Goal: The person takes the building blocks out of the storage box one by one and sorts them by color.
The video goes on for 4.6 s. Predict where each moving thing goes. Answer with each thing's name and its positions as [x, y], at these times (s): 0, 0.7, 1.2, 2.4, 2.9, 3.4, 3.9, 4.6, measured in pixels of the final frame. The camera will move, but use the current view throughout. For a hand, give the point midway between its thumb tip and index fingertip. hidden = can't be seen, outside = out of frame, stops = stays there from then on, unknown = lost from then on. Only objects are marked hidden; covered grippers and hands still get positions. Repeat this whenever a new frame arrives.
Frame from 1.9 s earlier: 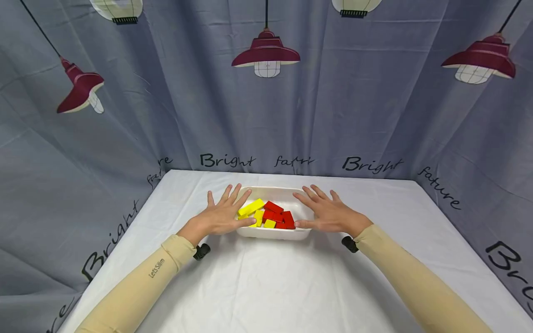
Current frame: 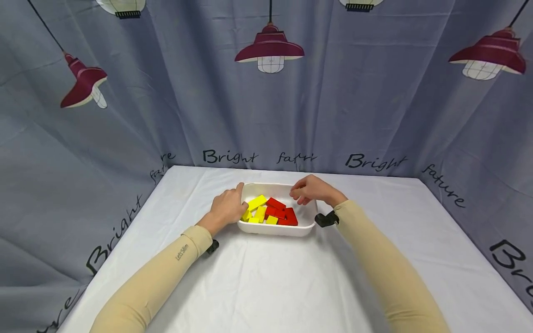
long red block: [291, 216] [291, 216] [291, 217] [288, 209] [288, 211] [287, 210] [282, 207] [280, 205]
right hand: [297, 194] [295, 206] [299, 210] [298, 206] [294, 208] stops

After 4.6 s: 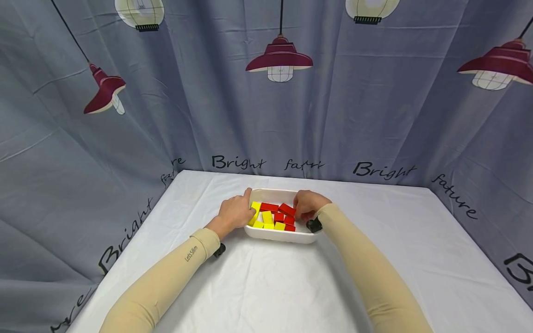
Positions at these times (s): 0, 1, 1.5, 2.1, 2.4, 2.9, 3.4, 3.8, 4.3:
long red block: [287, 210] [287, 209] [288, 203] [293, 197] [301, 195] [314, 192] [327, 193] [332, 199] [335, 206]
right hand: [302, 215] [301, 213] [301, 207] [308, 201] [316, 199] [330, 196] [341, 198] [345, 204] [348, 209]

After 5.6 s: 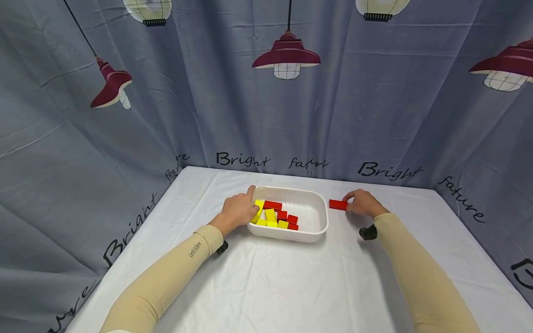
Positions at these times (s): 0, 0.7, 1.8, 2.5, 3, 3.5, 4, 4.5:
right hand: [353, 207] [353, 207] [353, 203] [351, 201] [345, 199] [338, 199] [328, 200] [317, 207]

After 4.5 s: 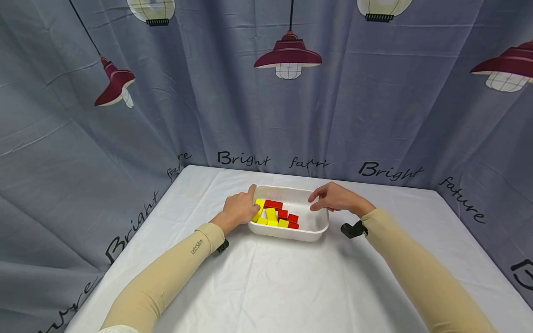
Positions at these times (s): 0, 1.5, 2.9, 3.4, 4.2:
right hand: [317, 206] [301, 221] [300, 213] stops

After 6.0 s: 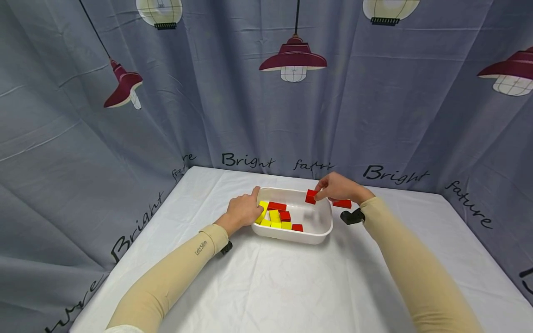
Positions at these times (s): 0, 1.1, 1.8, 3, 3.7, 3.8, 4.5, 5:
red cube block: [311, 197] [342, 195] [353, 197] [354, 203] stops
right hand: [322, 198] [353, 195] [364, 198] [367, 204] [366, 203] [366, 203] [367, 202] [365, 198]

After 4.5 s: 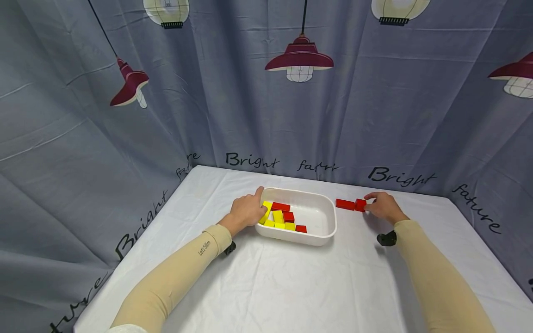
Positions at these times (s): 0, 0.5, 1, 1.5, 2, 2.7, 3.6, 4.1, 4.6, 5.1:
right hand: [372, 204] [370, 200] [360, 197] [348, 197] [338, 203] [326, 210] [313, 220] [310, 226] stops

